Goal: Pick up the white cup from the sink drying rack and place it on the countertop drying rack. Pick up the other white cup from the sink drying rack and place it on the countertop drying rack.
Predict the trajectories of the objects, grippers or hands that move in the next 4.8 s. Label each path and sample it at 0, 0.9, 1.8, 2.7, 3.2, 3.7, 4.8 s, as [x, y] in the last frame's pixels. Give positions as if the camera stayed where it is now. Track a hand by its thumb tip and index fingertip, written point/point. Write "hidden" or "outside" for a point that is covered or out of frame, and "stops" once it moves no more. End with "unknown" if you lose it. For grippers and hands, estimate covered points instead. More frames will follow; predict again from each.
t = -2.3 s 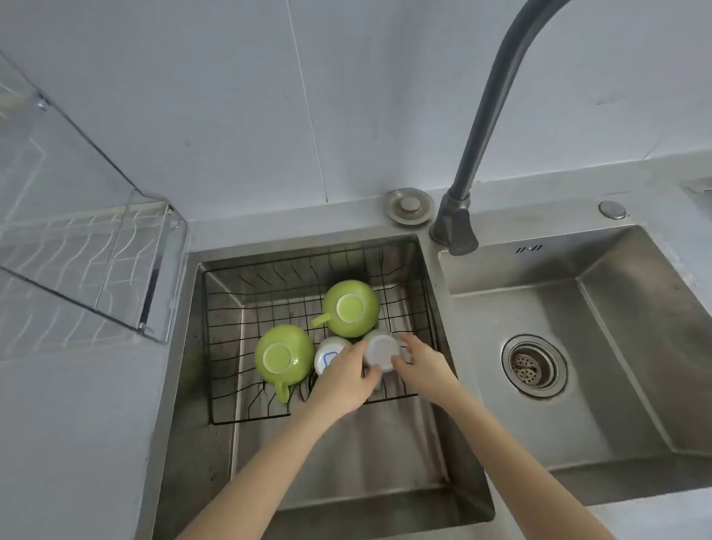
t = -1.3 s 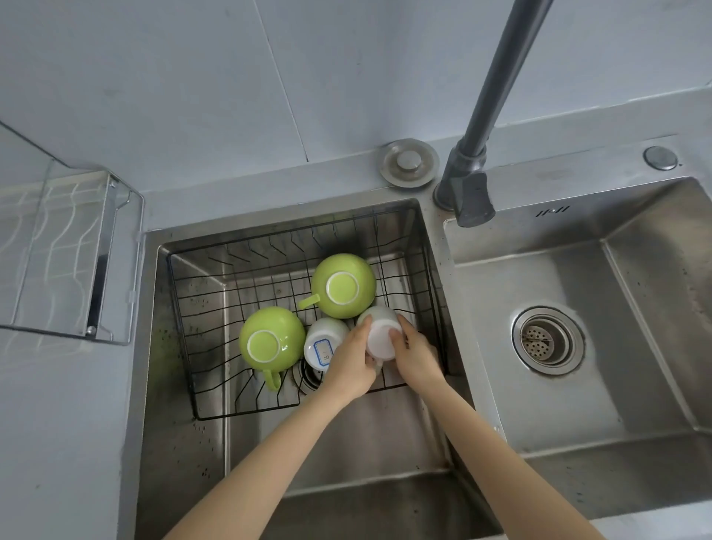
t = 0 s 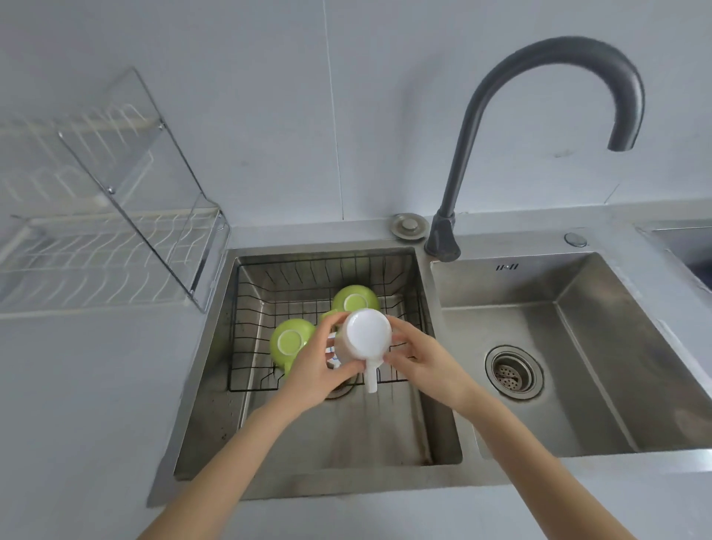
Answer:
plain white cup: [364, 340] [208, 325] outside [59, 140] [86, 160] stops
left hand: [370, 364]/[356, 315] [202, 342]/[182, 289] outside [34, 142]/[44, 112] [64, 160]/[73, 137] outside [292, 259]/[300, 217]
right hand: [383, 353]/[370, 319] [204, 338]/[217, 288] outside [31, 141]/[50, 99] [70, 155]/[84, 124] [8, 101]/[17, 58] [333, 271]/[345, 233]

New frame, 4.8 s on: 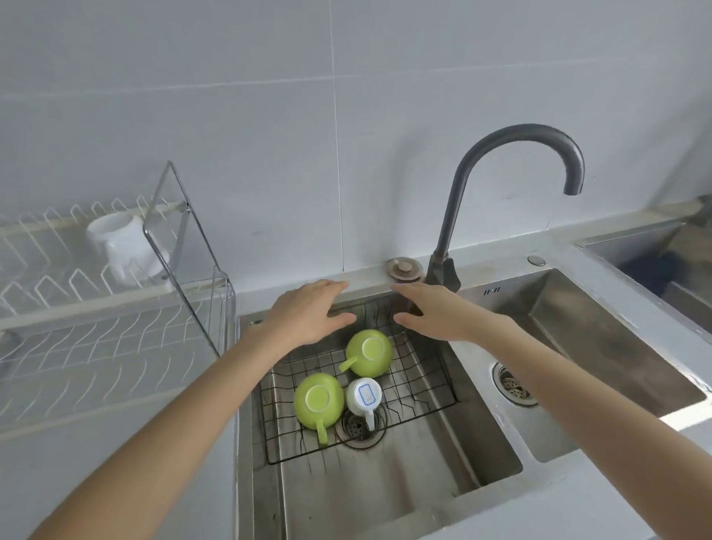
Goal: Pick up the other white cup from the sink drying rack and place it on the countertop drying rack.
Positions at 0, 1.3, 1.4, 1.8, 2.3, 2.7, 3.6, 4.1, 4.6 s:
white cup with blue label: [364, 396] [365, 396] [365, 396] [366, 393] [371, 376] [364, 366] [175, 287] [21, 212] [7, 228]
left hand: [359, 311]/[352, 275] [361, 402]/[350, 385] [360, 404]/[349, 384] [362, 408]/[353, 374] [377, 392]/[363, 353] [373, 386]/[360, 341] [123, 311]/[122, 251] outside outside
right hand: [394, 316]/[389, 283] [371, 387]/[372, 377] [371, 388]/[373, 377] [372, 381]/[371, 376] [377, 361]/[376, 362] [374, 342]/[375, 365] [152, 303]/[161, 246] outside outside

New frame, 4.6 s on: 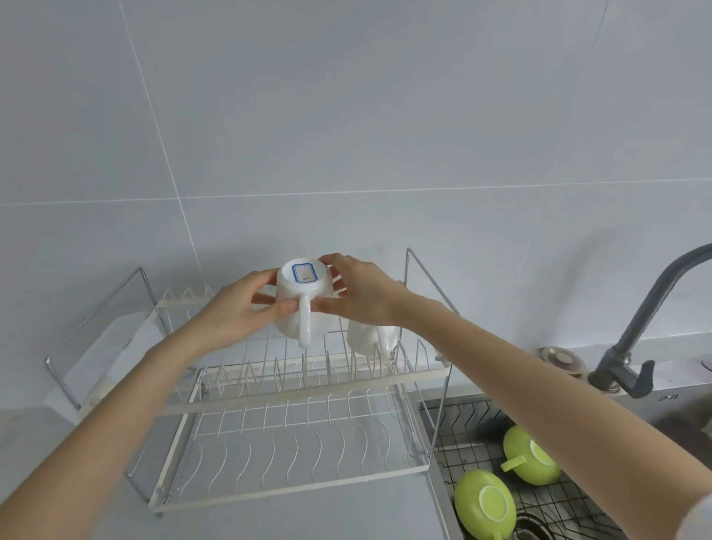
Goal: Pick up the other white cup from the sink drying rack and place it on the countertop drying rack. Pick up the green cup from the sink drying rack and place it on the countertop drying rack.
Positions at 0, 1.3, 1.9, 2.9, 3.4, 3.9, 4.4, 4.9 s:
white cup with blue label: [304, 297] [288, 328] hidden [285, 327] stops
green cup: [532, 457] [532, 457] [532, 457] [532, 457] [532, 457] [528, 450] [517, 464] [520, 464]
left hand: [309, 302]/[305, 273] [272, 331]/[265, 291] [385, 304]/[373, 247] [602, 391]/[570, 342] [590, 423]/[552, 390] [558, 440]/[524, 420] [533, 444]/[506, 427] [536, 451]/[508, 433]
right hand: [304, 306]/[313, 267] [299, 328]/[305, 287] [407, 324]/[396, 268] [629, 398]/[600, 352] [607, 429]/[585, 395] [572, 447]/[564, 433] [551, 454]/[547, 453] [558, 451]/[552, 446]

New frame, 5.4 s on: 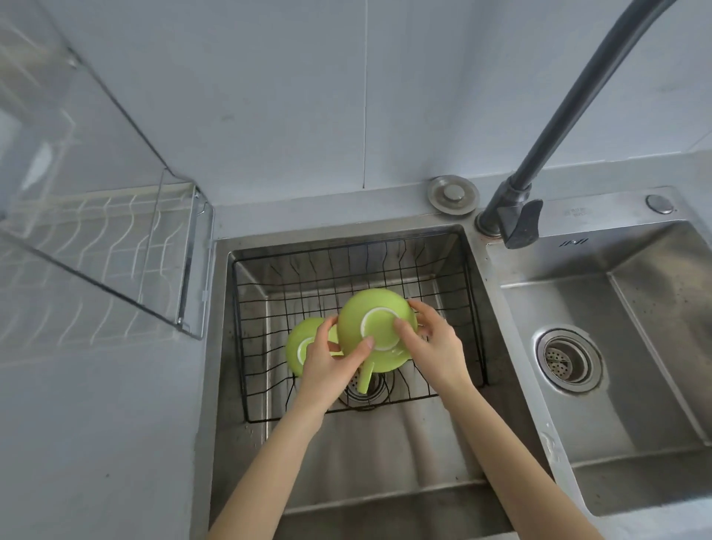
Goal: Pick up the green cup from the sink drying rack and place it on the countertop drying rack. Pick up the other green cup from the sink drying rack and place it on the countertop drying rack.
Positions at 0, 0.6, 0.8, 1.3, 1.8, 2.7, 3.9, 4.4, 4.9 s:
green cup: [377, 330] [290, 406] [239, 426] [119, 423] [82, 314] [121, 275] [115, 273] stops
left hand: [371, 337]/[342, 312] [249, 446]/[227, 414] [179, 476]/[162, 445] [35, 517]/[44, 416] [11, 352]/[19, 302] [83, 288]/[85, 267] [72, 421]/[78, 356] [205, 421]/[210, 359] [299, 395]/[288, 343]
right hand: [394, 319]/[403, 296] [281, 408]/[300, 365] [213, 434]/[242, 385] [64, 422]/[111, 375] [42, 286]/[87, 263] [92, 256]/[128, 244] [114, 421]/[154, 348] [256, 416]/[291, 351] [323, 381]/[350, 333]

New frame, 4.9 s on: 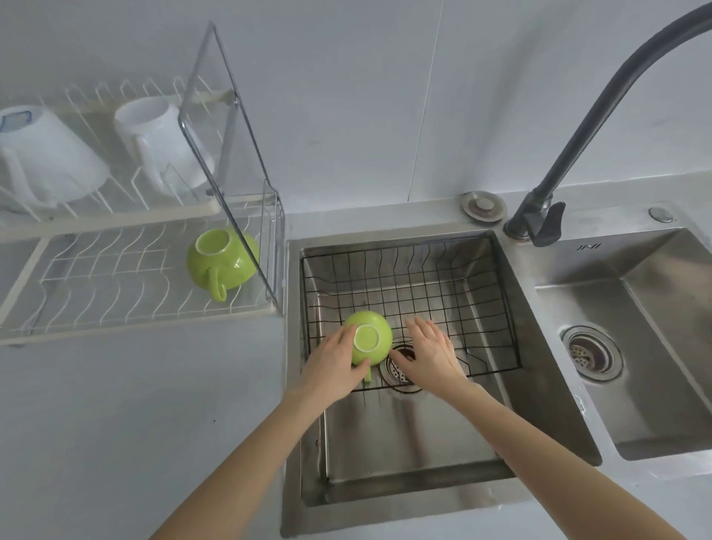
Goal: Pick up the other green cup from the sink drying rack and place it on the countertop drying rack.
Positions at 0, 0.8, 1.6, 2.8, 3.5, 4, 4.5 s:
green cup: [366, 337] [367, 334] [370, 324] [271, 383] [147, 341] [114, 282] [111, 279]
left hand: [371, 357]/[358, 319] [369, 336]/[351, 329] [365, 326]/[346, 314] [254, 391]/[240, 365] [107, 344]/[116, 321] [86, 275]/[92, 272] [89, 263]/[98, 272]
right hand: [388, 348]/[406, 312] [374, 339]/[390, 328] [380, 324]/[394, 314] [280, 382]/[309, 356] [140, 335]/[188, 312] [108, 275]/[143, 276] [108, 263]/[138, 272]

